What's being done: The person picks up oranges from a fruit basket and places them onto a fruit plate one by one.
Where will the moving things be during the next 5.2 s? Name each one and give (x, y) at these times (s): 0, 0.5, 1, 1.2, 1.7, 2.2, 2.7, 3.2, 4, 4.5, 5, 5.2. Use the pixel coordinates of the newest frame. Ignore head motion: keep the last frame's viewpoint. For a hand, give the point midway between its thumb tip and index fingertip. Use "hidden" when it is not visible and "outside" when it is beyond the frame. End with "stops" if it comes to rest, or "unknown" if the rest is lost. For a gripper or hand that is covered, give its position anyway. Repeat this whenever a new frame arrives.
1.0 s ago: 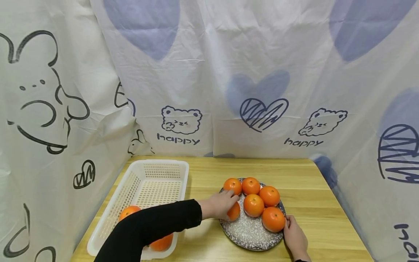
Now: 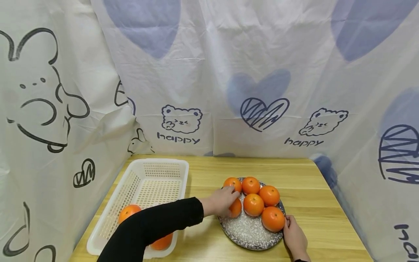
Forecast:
orange: (161, 239) (161, 239) (161, 239) (160, 237) (160, 236) (165, 216) (215, 197) (248, 228) (254, 232) stops
left hand: (233, 205) (205, 168) (164, 221) (160, 237) (160, 239) (166, 219) (215, 199) (250, 230) (258, 231) (256, 230) (253, 225) (243, 209)

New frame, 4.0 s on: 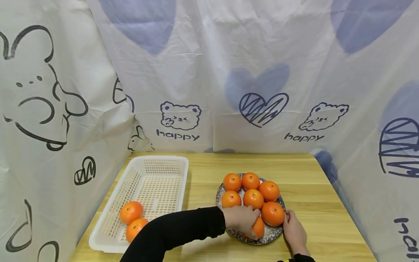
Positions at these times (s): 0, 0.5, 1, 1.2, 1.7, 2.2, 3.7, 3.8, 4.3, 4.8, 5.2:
orange: (132, 213) (132, 213) (132, 213) (132, 213) (132, 213) (130, 213) (214, 185) (225, 197) (236, 222) stops
left hand: (258, 226) (256, 225) (252, 221) (242, 205) (173, 179) (134, 207) (215, 187) (225, 197) (237, 225) stops

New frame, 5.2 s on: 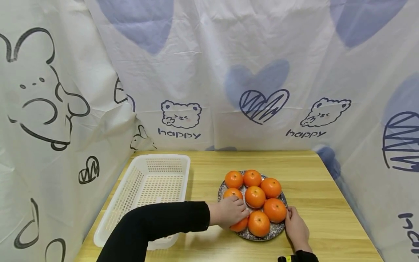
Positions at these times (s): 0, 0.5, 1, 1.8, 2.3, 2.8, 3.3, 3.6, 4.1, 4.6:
orange: (141, 229) (141, 229) (141, 229) (141, 229) (141, 227) (153, 207) (183, 175) (209, 166) (238, 178) (246, 183)
left hand: (239, 221) (238, 222) (237, 215) (158, 217) (147, 231) (156, 209) (186, 177) (213, 168) (240, 180) (248, 185)

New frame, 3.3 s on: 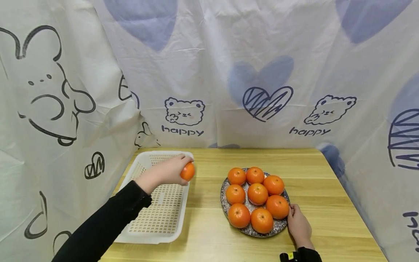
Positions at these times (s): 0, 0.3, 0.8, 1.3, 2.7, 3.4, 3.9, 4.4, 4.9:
orange: (186, 171) (212, 162) (240, 175) (249, 180) stops
left hand: (189, 173) (216, 165) (243, 177) (251, 183) (251, 182) (249, 172) (241, 170) (240, 172) unknown

